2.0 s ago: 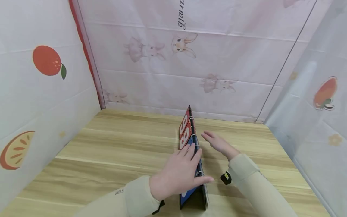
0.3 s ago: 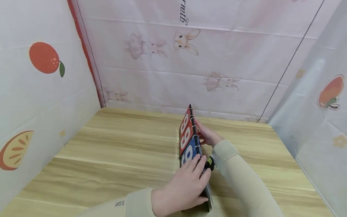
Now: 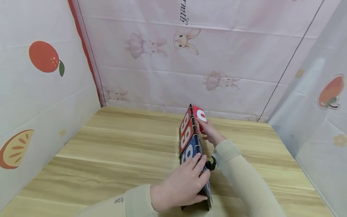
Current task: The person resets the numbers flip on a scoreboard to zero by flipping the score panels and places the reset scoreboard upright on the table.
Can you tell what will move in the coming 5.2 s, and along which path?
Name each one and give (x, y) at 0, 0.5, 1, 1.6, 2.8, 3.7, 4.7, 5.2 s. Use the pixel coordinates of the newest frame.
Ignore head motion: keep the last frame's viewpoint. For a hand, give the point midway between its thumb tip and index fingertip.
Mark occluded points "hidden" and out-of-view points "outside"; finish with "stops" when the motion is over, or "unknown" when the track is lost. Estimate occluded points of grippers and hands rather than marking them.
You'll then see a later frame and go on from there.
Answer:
right hand: (198, 119) (201, 105) (184, 114) (194, 109) (198, 105) (185, 115) (185, 114) (198, 110)

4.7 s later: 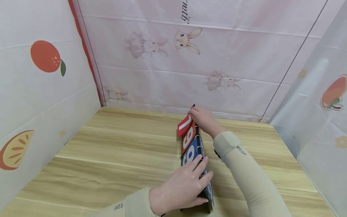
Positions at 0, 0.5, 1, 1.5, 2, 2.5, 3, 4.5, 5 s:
right hand: (186, 115) (199, 111) (193, 121) (204, 114) (202, 105) (191, 108) (186, 116) (205, 114) (200, 105)

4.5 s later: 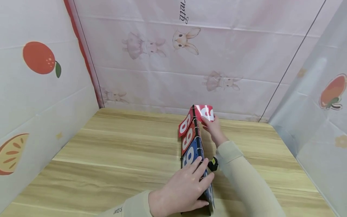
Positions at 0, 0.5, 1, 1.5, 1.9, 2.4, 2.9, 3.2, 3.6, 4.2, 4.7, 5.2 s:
right hand: (204, 114) (200, 106) (188, 116) (196, 111) (193, 121) (193, 121) (201, 117) (203, 107) (194, 106) (196, 114) (194, 122) (202, 107)

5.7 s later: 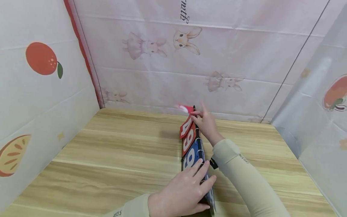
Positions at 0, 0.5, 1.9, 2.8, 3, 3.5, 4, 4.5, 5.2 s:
right hand: (193, 108) (188, 114) (203, 107) (187, 114) (187, 116) (196, 113) (194, 125) (198, 122) (207, 111)

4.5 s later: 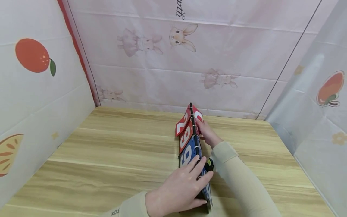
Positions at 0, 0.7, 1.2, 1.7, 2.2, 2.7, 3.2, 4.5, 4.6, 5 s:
right hand: (195, 119) (204, 108) (197, 103) (187, 111) (187, 113) (186, 113) (187, 111) (191, 121) (193, 119) (200, 107)

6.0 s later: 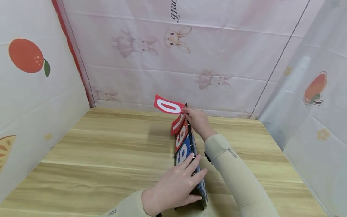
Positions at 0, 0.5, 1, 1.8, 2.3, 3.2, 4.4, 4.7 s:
right hand: (180, 112) (179, 113) (189, 115) (196, 125) (196, 118) (179, 124) (190, 134) (192, 133)

